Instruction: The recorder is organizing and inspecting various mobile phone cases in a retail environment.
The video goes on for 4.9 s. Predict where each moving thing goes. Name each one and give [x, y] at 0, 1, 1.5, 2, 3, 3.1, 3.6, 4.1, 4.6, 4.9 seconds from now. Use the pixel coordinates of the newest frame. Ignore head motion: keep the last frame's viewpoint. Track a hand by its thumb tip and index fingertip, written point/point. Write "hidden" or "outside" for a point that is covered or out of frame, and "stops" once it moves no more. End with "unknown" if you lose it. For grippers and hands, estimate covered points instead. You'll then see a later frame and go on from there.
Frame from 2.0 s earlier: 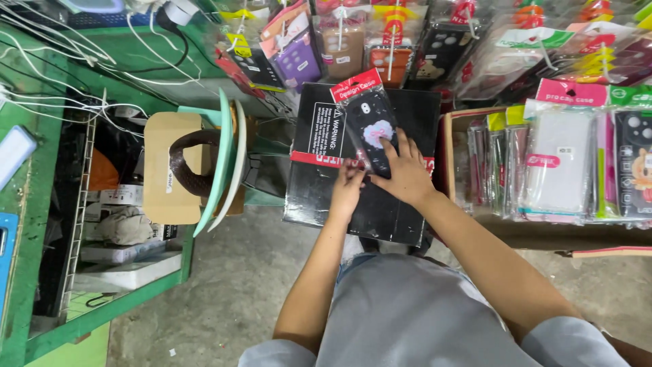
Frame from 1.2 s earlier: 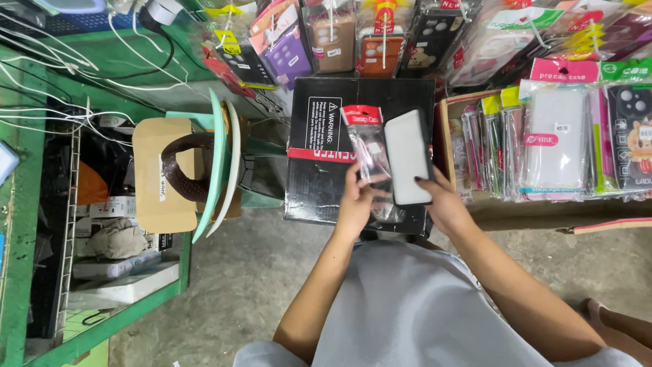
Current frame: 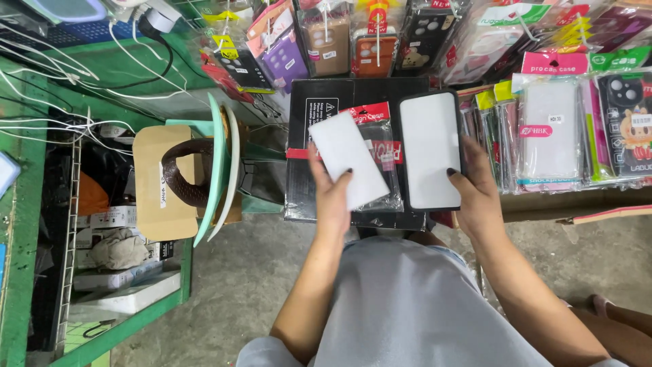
black phone case with heart design: [430, 151] [412, 169] [388, 151] [406, 160] [438, 165] [457, 152] [475, 161] [389, 175] [379, 175] [399, 175]
white foam insert: [348, 161] [384, 163] [346, 155] [360, 147] [368, 144] [362, 141] [337, 133] [350, 124] [339, 132] [366, 134]
white paper card with phone picture: [430, 151] [419, 159] [478, 147] [448, 169] [397, 193] [394, 191] [379, 177] [416, 144] [448, 164] [412, 163]
left hand: [348, 174]/[325, 147] [397, 181]/[398, 176] [365, 169]/[368, 168] [376, 168]/[383, 164] [387, 180]/[388, 164] [384, 185]/[382, 166] [366, 176]/[368, 164] [375, 178]/[381, 159] [365, 172]/[373, 157] [382, 180]/[391, 166]
right hand: [451, 175]/[459, 138] [415, 197]/[435, 154] [498, 162]/[489, 154] [438, 196]/[439, 186] [440, 180]/[420, 178] [443, 176]/[430, 176] [434, 200]/[442, 200] [429, 183]/[428, 180] [462, 172]/[469, 171] [412, 198]/[419, 187]

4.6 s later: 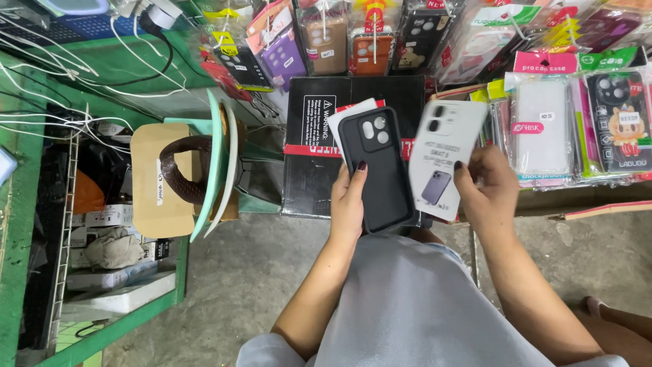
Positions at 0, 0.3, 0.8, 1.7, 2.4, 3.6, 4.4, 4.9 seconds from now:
black phone case with heart design: [377, 169] [397, 170] [394, 165] [416, 193] [405, 192] [431, 151] [410, 160] [436, 146]
clear Design Case bag with red header: [378, 105] [378, 105] [378, 105] [378, 105] [378, 105] [378, 105] [401, 164] [417, 155]
white foam insert: [338, 126] [365, 129] [358, 127] [394, 131] [383, 132] [430, 151] [410, 160] [436, 146]
white paper card with phone picture: [445, 159] [410, 157] [391, 158] [416, 193] [405, 192] hidden hidden hidden
left hand: [364, 166]/[371, 152] [380, 174]/[389, 161] [370, 172]/[385, 157] [397, 182]/[399, 187] [383, 180]/[390, 178] [377, 182]/[362, 163] [373, 206]/[371, 204] [386, 211]/[389, 208]
right hand: [459, 166]/[466, 165] [409, 191]/[417, 180] [382, 211]/[389, 158] [444, 158]/[441, 146] [425, 179]/[417, 166] [444, 161]/[432, 158] [426, 166]/[418, 164] [447, 157]/[437, 152]

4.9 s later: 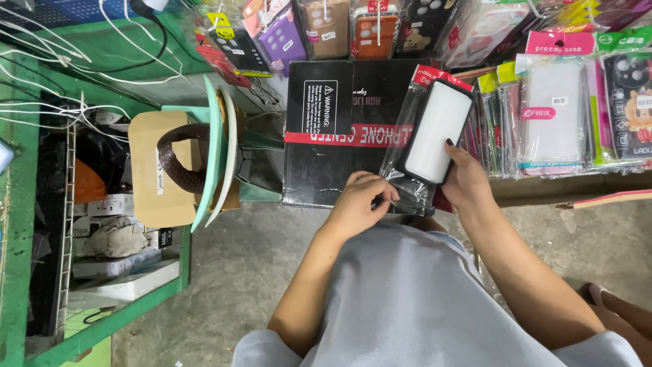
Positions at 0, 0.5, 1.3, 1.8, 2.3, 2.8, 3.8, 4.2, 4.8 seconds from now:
black phone case with heart design: [438, 133] [448, 118] [422, 213] [421, 217] [413, 214] [419, 216] [411, 192] [419, 182] [411, 174]
clear Design Case bag with red header: [420, 141] [423, 127] [383, 83] [360, 87] [371, 80] [349, 83] [326, 65] [332, 68] [335, 77]
white foam insert: [438, 133] [448, 118] [422, 213] [421, 217] [413, 214] [419, 216] [411, 192] [419, 182] [411, 174]
left hand: [388, 200]/[390, 197] [385, 192]/[387, 173] [357, 167]/[353, 162] [357, 169]/[356, 163] [364, 173]/[362, 165] [350, 168]/[347, 158] [358, 167]/[354, 161] [361, 174]/[368, 147] [359, 170]/[320, 130]
right hand: [449, 143]/[439, 139] [459, 134]/[447, 132] [444, 208]/[428, 155] [442, 212]/[421, 162] [434, 210]/[420, 161] [439, 211]/[419, 165] [433, 192]/[427, 153] [440, 182]/[441, 153] [434, 178]/[439, 154]

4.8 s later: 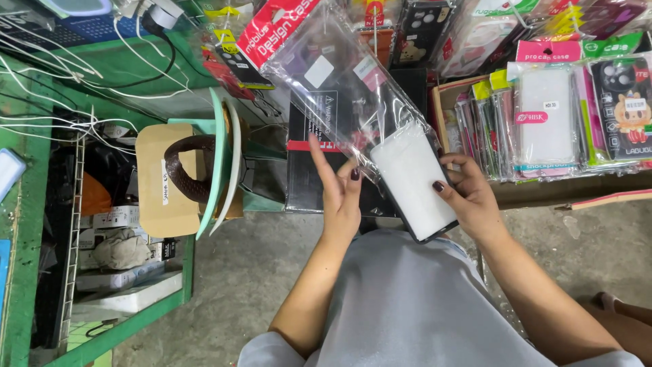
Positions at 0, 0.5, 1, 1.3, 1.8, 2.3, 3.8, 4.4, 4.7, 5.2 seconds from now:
black phone case with heart design: [415, 181] [407, 189] [381, 166] [384, 163] [384, 133] [373, 132] [372, 138] [346, 128] [345, 123] [315, 111]
clear Design Case bag with red header: [341, 87] [352, 103] [352, 124] [359, 125] [378, 127] [369, 122] [367, 134] [343, 125] [340, 119] [311, 108]
white foam insert: [415, 181] [407, 189] [381, 166] [384, 163] [384, 133] [373, 132] [372, 138] [346, 128] [345, 123] [315, 111]
left hand: [363, 176]/[326, 138] [385, 173]/[379, 147] [365, 165]/[367, 146] [375, 171]/[375, 151] [398, 190]/[399, 168] [379, 176]/[386, 162] [403, 189]/[390, 163] [390, 170]/[364, 151] [393, 167]/[368, 149] [361, 148]/[337, 134]
right hand: [437, 185]/[441, 161] [429, 192]/[445, 165] [416, 223]/[425, 176] [414, 224]/[424, 172] [410, 199]/[428, 158] [428, 185]/[431, 174] [439, 178]/[440, 169] [425, 191]/[428, 188] [425, 196]/[429, 192] [445, 206]/[443, 199]

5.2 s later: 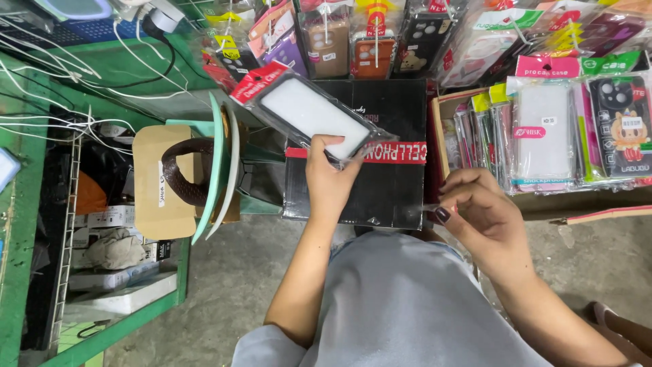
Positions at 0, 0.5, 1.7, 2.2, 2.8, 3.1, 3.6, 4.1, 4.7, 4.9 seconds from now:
black phone case with heart design: [314, 117] [377, 140] [384, 133] [380, 133] [392, 136] [393, 136] [396, 141] [388, 140] [380, 138] [379, 140]
clear Design Case bag with red header: [310, 114] [375, 137] [376, 123] [371, 114] [385, 117] [387, 118] [388, 122] [380, 120] [372, 121] [370, 122]
white foam insert: [314, 117] [377, 140] [384, 133] [380, 133] [392, 136] [393, 136] [396, 141] [388, 140] [380, 138] [379, 140]
left hand: [360, 154]/[335, 140] [397, 184]/[382, 166] [400, 193]/[394, 183] [385, 204]/[382, 185] [397, 216]/[398, 195] [398, 217]/[400, 197] [398, 218]/[401, 195] [393, 214]/[399, 189] [383, 209]/[388, 183] [384, 211]/[389, 183]
right hand: [443, 216]/[441, 209] [434, 196]/[466, 148] [459, 180]/[483, 138] [495, 176]/[509, 155] [445, 222]/[448, 202] [440, 212]/[447, 194] [433, 216]/[446, 190] [421, 222]/[438, 157] [469, 198]/[448, 173] [467, 181]/[441, 152]

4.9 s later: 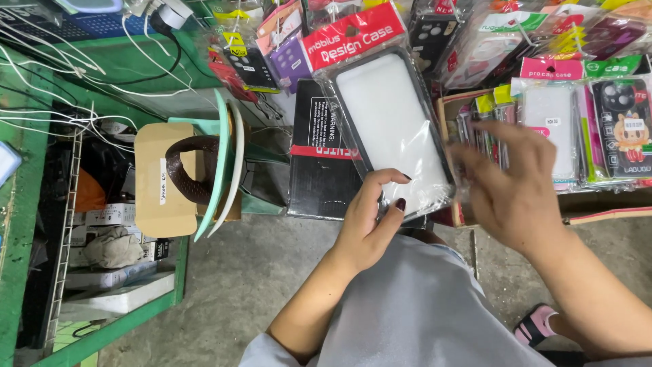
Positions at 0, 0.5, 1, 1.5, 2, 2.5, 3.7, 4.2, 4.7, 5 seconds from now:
black phone case with heart design: [392, 138] [399, 136] [464, 145] [471, 149] [505, 165] [485, 177] [388, 137] [389, 139] [389, 139] hidden
clear Design Case bag with red header: [384, 119] [393, 118] [467, 118] [472, 128] [504, 149] [483, 165] [388, 128] [389, 130] [389, 130] hidden
clear case in pink-header packet: [548, 124] [548, 124] [548, 124] [548, 124] [548, 124] [548, 124] [548, 124] [530, 133] [465, 130] [406, 129]
left hand: [396, 209]/[402, 180] [405, 207]/[384, 151] [434, 193]/[406, 146] [452, 184]/[450, 168] [494, 192]/[481, 163] [485, 207]/[473, 184] [400, 160]/[396, 141] [488, 187]/[482, 174] [428, 189]/[421, 173] [378, 184]/[373, 168]
right hand: [480, 179]/[456, 150] [461, 205]/[452, 160] [483, 209]/[483, 171] [494, 206]/[524, 158] [541, 203]/[537, 188] [517, 212]/[509, 196] [514, 186]/[536, 157] [498, 198]/[538, 158] [469, 197]/[483, 163] [422, 186]/[427, 154]

